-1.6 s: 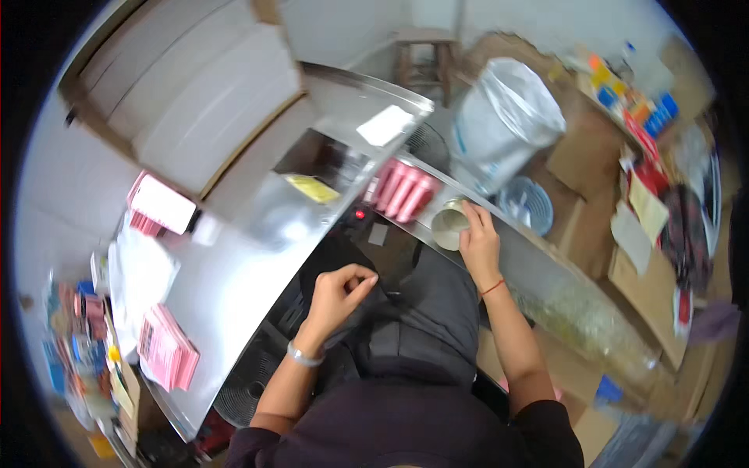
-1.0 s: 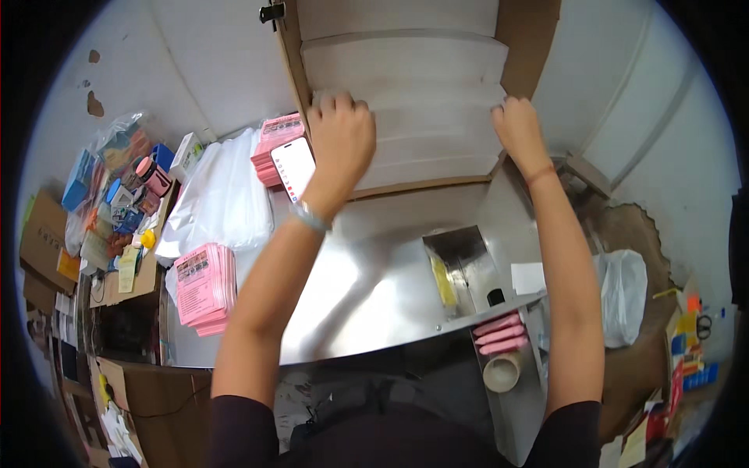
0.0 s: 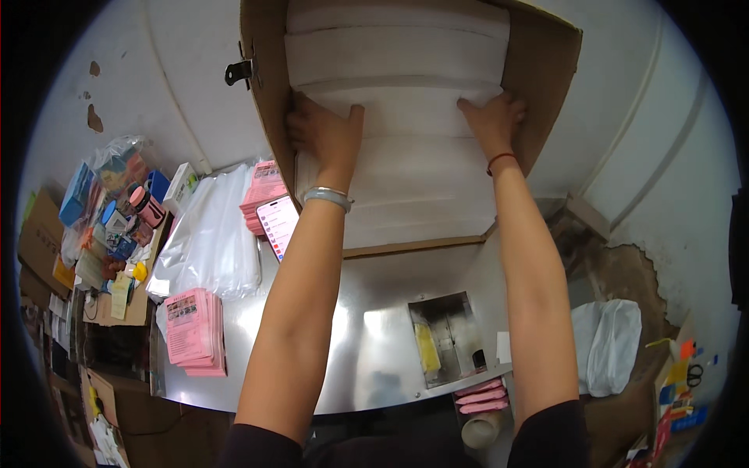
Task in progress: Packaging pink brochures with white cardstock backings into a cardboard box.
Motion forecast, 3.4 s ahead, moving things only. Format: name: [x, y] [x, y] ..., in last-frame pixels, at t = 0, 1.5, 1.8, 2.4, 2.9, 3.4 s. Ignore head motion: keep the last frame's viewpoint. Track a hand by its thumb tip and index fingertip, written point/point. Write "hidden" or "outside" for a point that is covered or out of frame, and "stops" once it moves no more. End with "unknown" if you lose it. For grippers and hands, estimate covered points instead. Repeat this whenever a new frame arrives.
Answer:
stack of white folded sheets: [404, 115] [532, 333] [533, 339] [530, 336] [541, 350] [580, 373]
left hand: [356, 108]/[288, 103] [470, 285]/[491, 243] [469, 305]/[492, 270] [468, 254]/[450, 238] [475, 279]/[454, 263] [516, 360]/[517, 318]
right hand: [464, 102]/[511, 99] [550, 378]/[593, 358] [542, 391]/[579, 381] [533, 385]/[560, 374] [536, 380]/[556, 368] [535, 374]/[572, 376]

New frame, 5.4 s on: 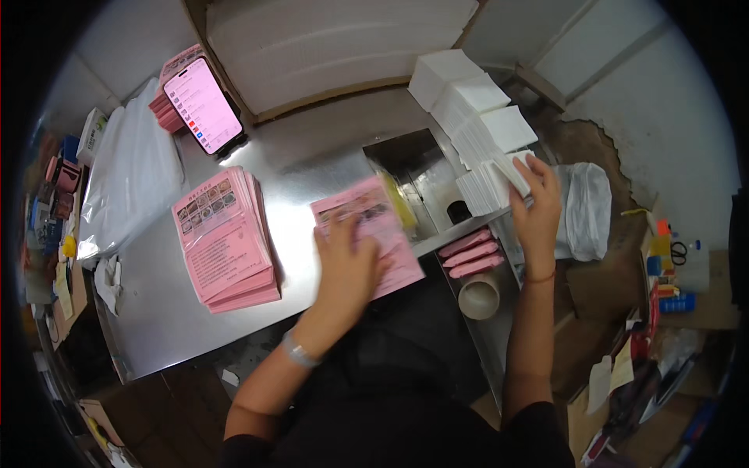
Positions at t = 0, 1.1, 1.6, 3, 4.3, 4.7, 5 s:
pink printed sleeve: [369, 238] [392, 247] [406, 185] hidden hidden hidden hidden
pink printed sleeve: [222, 238] [222, 238] [222, 238] [355, 223] [403, 180] [436, 187] [436, 187]
pink printed sleeve: hidden hidden hidden [221, 229] [221, 229] [228, 228] [277, 222]
left hand: [352, 249]/[345, 236] [372, 277]/[369, 239] [322, 309]/[335, 248] [368, 253]/[353, 218] [375, 286]/[376, 226] [230, 246]/[216, 224] [300, 243]/[283, 240]
right hand: [516, 192]/[521, 163] [482, 219]/[481, 187] [426, 185]/[426, 175] [482, 195]/[487, 174] [397, 193]/[402, 190] [478, 194]/[487, 178] [492, 201]/[493, 181]

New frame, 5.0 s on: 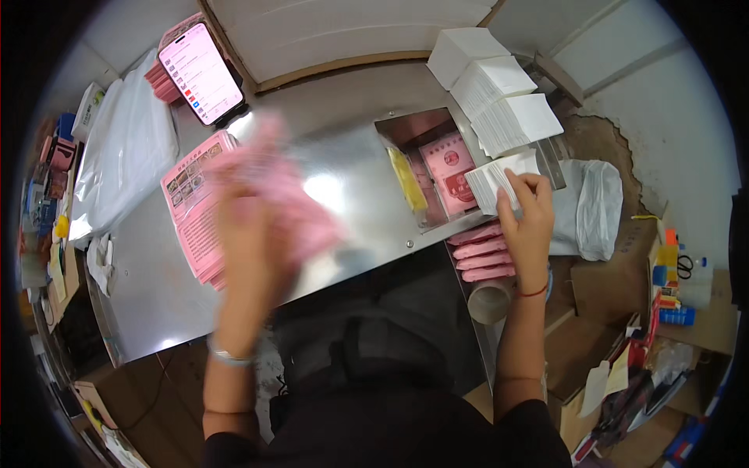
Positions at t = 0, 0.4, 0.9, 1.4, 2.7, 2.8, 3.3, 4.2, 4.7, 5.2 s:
pink printed sleeve: [276, 199] [363, 212] [365, 213] [393, 205] hidden hidden hidden hidden hidden hidden
pink printed sleeve: hidden [213, 207] [213, 207] [213, 207] [372, 205] [366, 208] [382, 201] [445, 170] [445, 170] hidden
pink printed sleeve: hidden hidden hidden hidden [219, 202] [219, 202] [219, 202] [213, 203] [378, 222] [370, 207]
left hand: [301, 223]/[282, 219] [351, 251]/[348, 222] [388, 240]/[370, 188] [381, 236]/[413, 199] [357, 246]/[356, 221] [362, 252]/[369, 228] [387, 245]/[369, 206] [297, 230]/[270, 191] [369, 238]/[362, 224] [365, 257]/[375, 234]
right hand: [509, 191]/[511, 170] [382, 242]/[369, 221] [494, 189]/[500, 169] [398, 215]/[385, 197] [386, 234]/[371, 210] [420, 213]/[406, 194] [493, 195]/[498, 174] [480, 185]/[489, 173] [500, 192]/[504, 172] [420, 207]/[413, 189]

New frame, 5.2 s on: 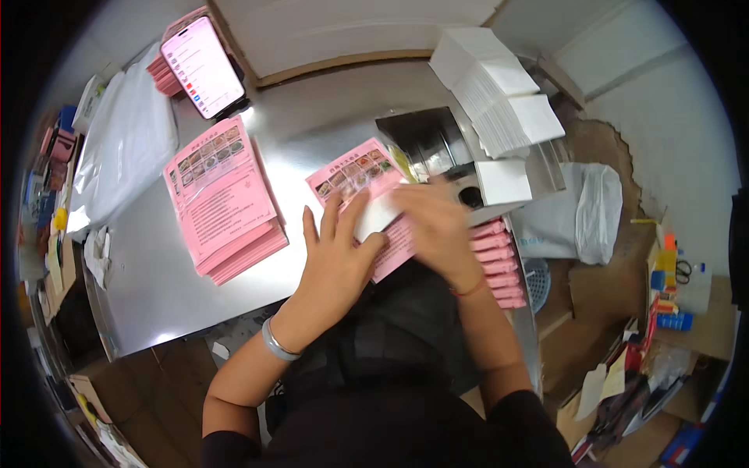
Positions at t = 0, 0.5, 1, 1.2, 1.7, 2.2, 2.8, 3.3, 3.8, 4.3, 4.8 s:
stack of white folded sheets: [502, 183] [502, 183] [502, 183] [502, 183] [582, 132] hidden hidden hidden hidden hidden hidden
stack of white folded sheets: [518, 125] [518, 125] [518, 125] [518, 125] [518, 125] [518, 125] [518, 125] [499, 154] [510, 165] stops
pink printed sleeve: [367, 205] [376, 196] [391, 195] [418, 173] [454, 177] hidden hidden hidden hidden hidden hidden
pink printed sleeve: [219, 192] [219, 192] [219, 192] [219, 192] [217, 188] [358, 206] [361, 198] [383, 197] [397, 190] [449, 176] [449, 176]
pink printed sleeve: hidden hidden hidden hidden hidden [214, 196] [214, 196] [214, 196] [214, 196] [261, 184] [383, 215]
left hand: [361, 255]/[371, 233] [379, 242]/[363, 204] [397, 258]/[429, 218] [370, 261]/[375, 210] [262, 239]/[234, 171] [355, 233]/[339, 217] [357, 246]/[366, 224] [387, 241]/[367, 198] [406, 252]/[437, 209] [283, 210]/[260, 198] [386, 239]/[372, 213]
right hand: [417, 206]/[411, 188] [490, 192]/[494, 174] [394, 212]/[389, 205] [434, 175]/[438, 166] [541, 146]/[555, 129] [513, 121]/[514, 105] [400, 206]/[387, 194] [514, 154]/[511, 136] [400, 205]/[400, 196] [497, 165]/[505, 146] [510, 173]/[513, 155]

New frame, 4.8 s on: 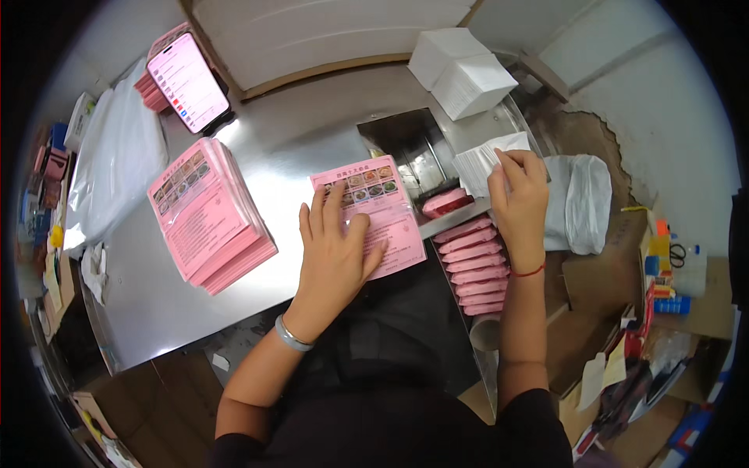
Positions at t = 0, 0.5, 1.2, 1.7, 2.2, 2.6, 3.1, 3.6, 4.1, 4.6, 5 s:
pink printed sleeve: [369, 219] [357, 216] [371, 201] [383, 175] [433, 171] [433, 171] hidden hidden hidden hidden hidden
pink printed sleeve: [199, 211] [199, 211] [199, 211] [199, 211] [298, 205] [369, 220] [348, 214] [354, 213] [371, 209] [429, 175] [429, 175]
pink printed sleeve: hidden hidden hidden hidden [196, 214] [196, 214] [196, 214] [196, 214] [196, 214] [200, 213] [357, 212]
left hand: [374, 242]/[358, 217] [338, 251]/[331, 225] [380, 248]/[363, 207] [398, 259]/[424, 213] [293, 222]/[281, 216] [359, 252]/[358, 226] [335, 252]/[332, 224] [368, 233]/[346, 186] [373, 250]/[402, 203] [200, 221]/[185, 217] [337, 253]/[347, 219]
right hand: [493, 169]/[495, 151] [371, 243]/[355, 223] [496, 175]/[499, 152] [390, 193]/[393, 188] [483, 171]/[487, 152] [480, 164]/[482, 150] [359, 240]/[339, 223] [473, 173]/[477, 155] [382, 214]/[371, 200] [471, 168]/[479, 154] [398, 246]/[385, 223]

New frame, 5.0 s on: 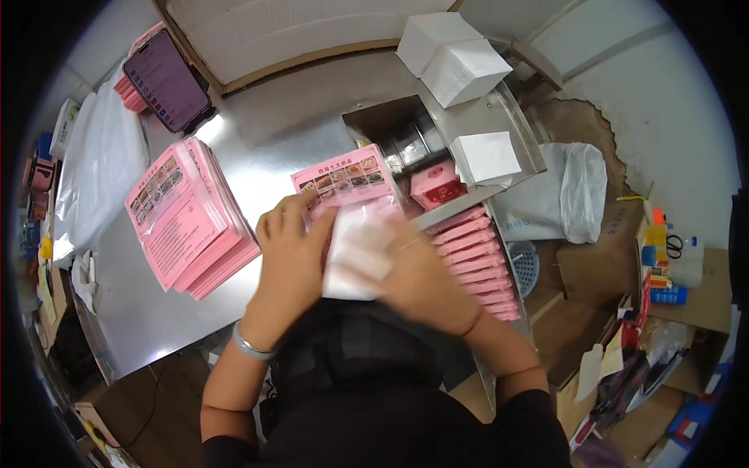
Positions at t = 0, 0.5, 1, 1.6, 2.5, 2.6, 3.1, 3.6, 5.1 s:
stack of white folded sheets: [487, 158] [487, 158] [487, 158] [487, 158] [487, 158] [487, 158] [487, 158] [487, 158] [375, 228]
pink printed sleeve: [349, 205] [356, 198] [367, 201] [424, 163] hidden hidden hidden hidden hidden
pink printed sleeve: [177, 215] [177, 215] [177, 215] [186, 211] [348, 210] [344, 202] [346, 205] [367, 214] [452, 183]
left hand: [330, 247]/[339, 212] [367, 223]/[357, 182] [343, 233]/[355, 190] [180, 218]/[169, 211] [324, 243]/[321, 212] [332, 243]/[327, 219] [368, 225]/[351, 183] [349, 241]/[347, 212] [337, 231]/[301, 177]
right hand: [393, 239]/[379, 215] [467, 161]/[476, 146] [369, 254]/[348, 233] [466, 163]/[474, 150] [360, 259]/[347, 244] [359, 214]/[348, 202] [473, 171]/[479, 154] [468, 168]/[477, 149] [373, 235]/[396, 200]

